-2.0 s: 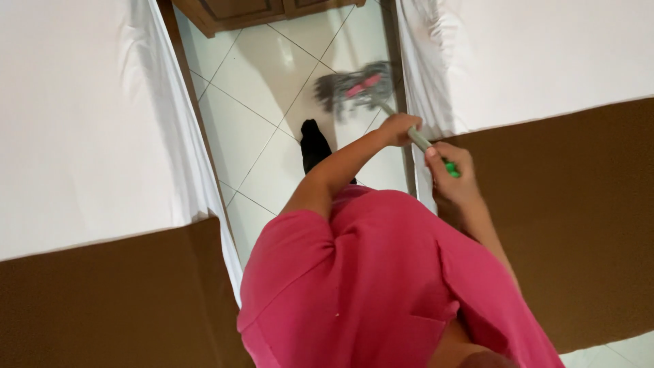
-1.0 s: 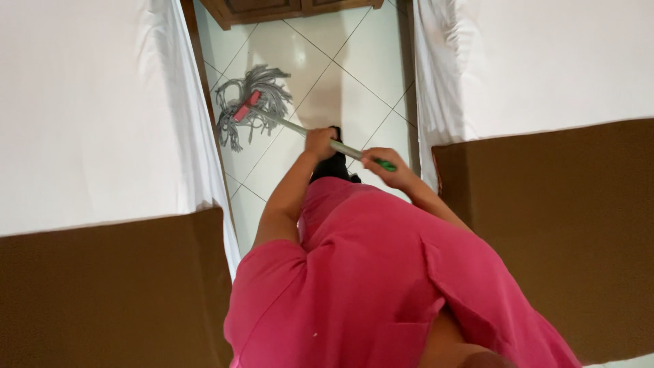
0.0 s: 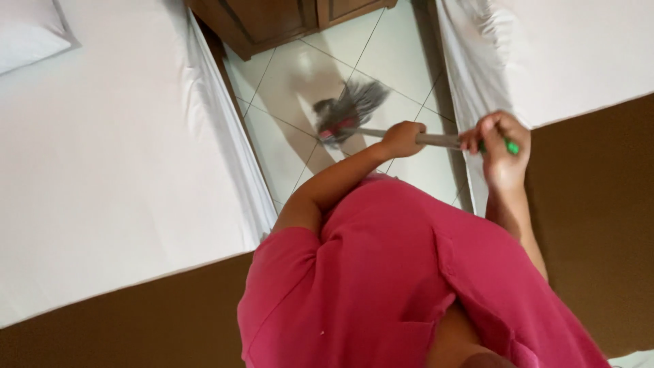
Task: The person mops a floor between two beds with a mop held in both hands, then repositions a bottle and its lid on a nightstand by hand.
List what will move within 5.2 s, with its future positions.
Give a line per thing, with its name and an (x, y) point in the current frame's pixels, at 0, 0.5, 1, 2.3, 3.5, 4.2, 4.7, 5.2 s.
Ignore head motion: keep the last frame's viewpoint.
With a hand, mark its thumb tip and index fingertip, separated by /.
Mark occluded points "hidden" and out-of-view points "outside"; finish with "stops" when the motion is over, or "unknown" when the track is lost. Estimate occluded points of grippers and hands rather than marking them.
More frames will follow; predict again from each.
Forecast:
string mop with green handle: (378, 133) (305, 101) (388, 137) (525, 102) (543, 52) (521, 57) (509, 31) (479, 101)
left hand: (423, 142)/(422, 139) (342, 115)/(338, 113) (422, 166)/(424, 165) (514, 138)/(511, 134) (503, 105)/(505, 102) (484, 119)/(484, 123) (471, 92)/(478, 91) (452, 151)/(453, 154)
right hand: (484, 121)/(475, 137) (361, 129)/(364, 142) (471, 188)/(471, 198) (606, 126)/(604, 141) (625, 39)/(599, 67) (556, 85)/(536, 93) (537, 60)/(526, 70) (510, 182)/(492, 184)

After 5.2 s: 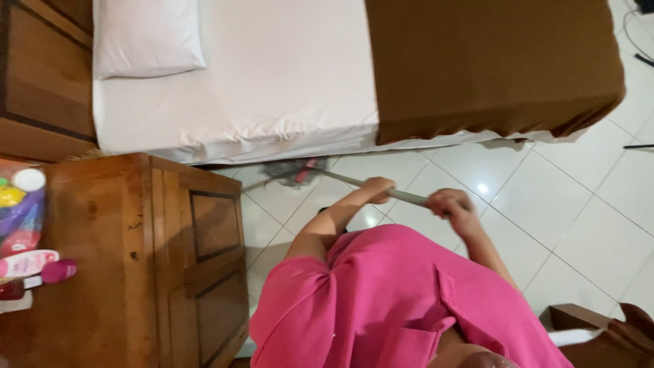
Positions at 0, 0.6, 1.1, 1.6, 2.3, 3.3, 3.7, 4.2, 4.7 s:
string mop with green handle: (354, 182) (444, 182) (388, 185) (531, 138) (364, 145) (355, 191) (363, 171) (307, 239) (259, 219)
left hand: (388, 195)/(391, 194) (465, 200)/(466, 198) (408, 200)/(408, 199) (527, 163)/(523, 159) (378, 155)/(377, 151) (365, 166)/(358, 166) (370, 133)/(367, 130) (324, 205)/(315, 204) (270, 179)/(263, 176)
right hand: (441, 200)/(439, 213) (492, 223)/(500, 232) (466, 208)/(464, 219) (566, 144)/(566, 155) (437, 134)/(438, 139) (413, 139)/(421, 140) (407, 89)/(408, 94) (340, 177)/(347, 174) (238, 161)/(254, 161)

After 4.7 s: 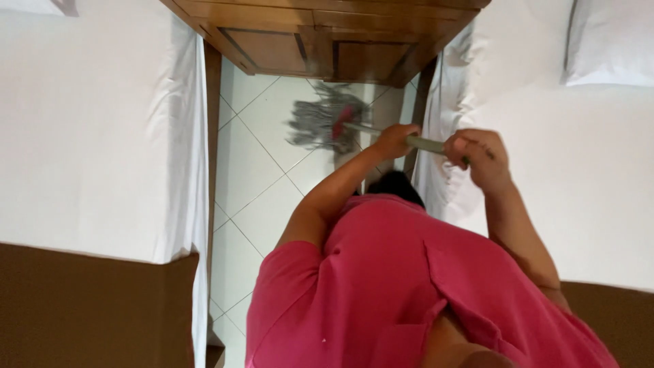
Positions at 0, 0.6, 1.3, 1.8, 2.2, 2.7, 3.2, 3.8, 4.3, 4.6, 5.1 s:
string mop with green handle: (376, 132) (357, 69) outside (333, 37) (288, 56) (355, 36) (327, 41) (327, 8) (280, 39) (326, 10) outside
left hand: (413, 143)/(418, 137) (385, 88)/(383, 84) (422, 2)/(414, 17) (377, 58)/(375, 51) (319, 77)/(315, 74) (392, 62)/(392, 52) (357, 67)/(355, 63) (358, 55)/(358, 49) (308, 39)/(301, 45) (359, 20)/(346, 25) outside
right hand: (461, 141)/(455, 158) (407, 50)/(416, 62) outside outside (369, 32)/(373, 40) outside/(459, 2) (413, 14)/(420, 22) outside outside unknown

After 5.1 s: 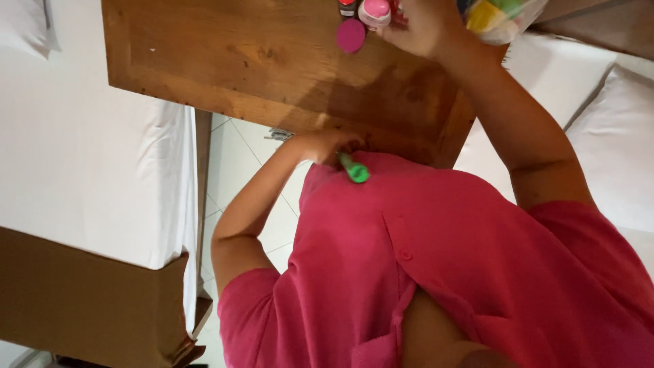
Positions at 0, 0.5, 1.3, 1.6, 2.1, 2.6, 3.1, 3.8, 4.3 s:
white bottle with pink cap: (375, 11) (404, 30) (420, 43) (419, 42) (421, 48) (422, 50) (412, 49) (426, 50) (426, 50)
magenta bottle with round lid: (350, 36) (351, 41) (366, 55) (383, 52) (390, 52) (389, 48) (389, 48) hidden hidden
left hand: (344, 168)/(360, 147) (352, 70)/(343, 63) (374, 67)/(355, 45) (389, 69)/(376, 41) (396, 71)/(385, 30) (375, 44)/(360, 25) (335, 46)/outside (348, 32)/outside (353, 25)/outside
right hand: (379, 31)/(384, 9) (406, 36)/(415, 8) (421, 50)/(426, 27) (420, 51)/(424, 26) (421, 57)/(425, 34) (417, 61)/(429, 37) (394, 66)/(405, 19) (374, 53)/(369, 39) (378, 53)/(380, 42)

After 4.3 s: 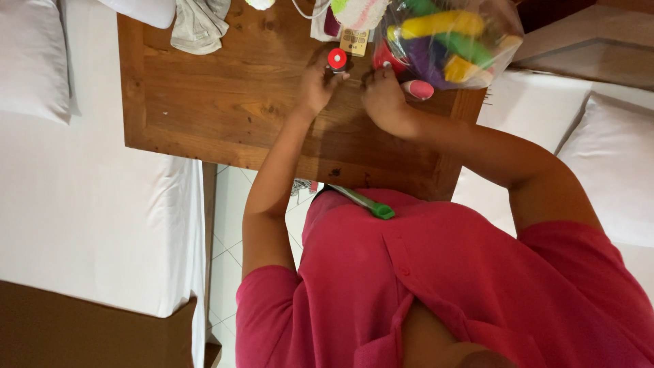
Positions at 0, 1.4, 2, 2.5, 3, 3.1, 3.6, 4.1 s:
white bottle with pink cap: (417, 90) (417, 90) (417, 90) (417, 90) (413, 92) (413, 92) (412, 102) (414, 105)
dark bottle with red cap: (337, 61) (383, 85) (389, 88) stops
left hand: (347, 74)/(341, 48) (386, 98)/(379, 74) (390, 100)/(382, 71) (390, 102)/(385, 72) (391, 102)/(387, 75) stops
right hand: (373, 95)/(373, 85) (428, 119)/(458, 81) (426, 118)/(450, 89) (424, 117)/(457, 81) (402, 108)/(415, 82) (403, 104)/(413, 83) (411, 113)/(410, 92) (428, 121)/(436, 89)

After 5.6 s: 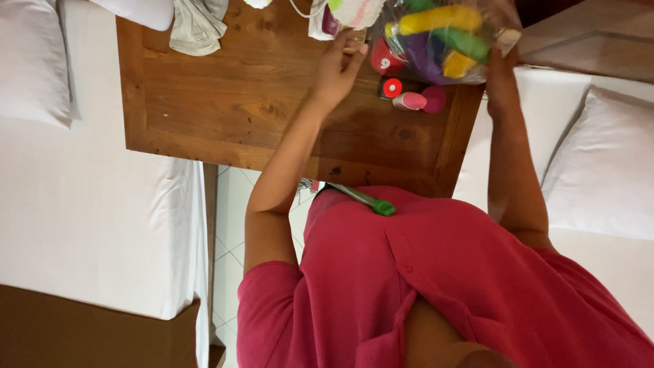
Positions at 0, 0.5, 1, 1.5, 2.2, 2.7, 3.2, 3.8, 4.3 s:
white bottle with pink cap: (410, 101) (410, 101) (410, 101) (410, 101) (410, 101) (410, 101) (410, 101) (410, 101) (428, 92)
clear plastic bag of colorful toys: (445, 36) (441, 36) (441, 37) (446, 36) (448, 34) (458, 32) (455, 30) (445, 40) (445, 40)
left hand: (364, 49)/(356, 31) (386, 54)/(378, 29) (343, 39)/(343, 33) (315, 16)/(303, 9) (341, 30)/(333, 24) (408, 41)/(395, 13) (411, 28)/(394, 21) (383, 107)/(390, 80) (400, 109)/(403, 85)
right hand: (500, 45)/(515, 36) (485, 46)/(481, 37) (500, 51)/(497, 36) (496, 58)/(495, 42) (461, 73)/(507, 33) (476, 44)/(518, 13) (480, 41)/(525, 6) (411, 123)/(427, 89) (415, 104)/(421, 88)

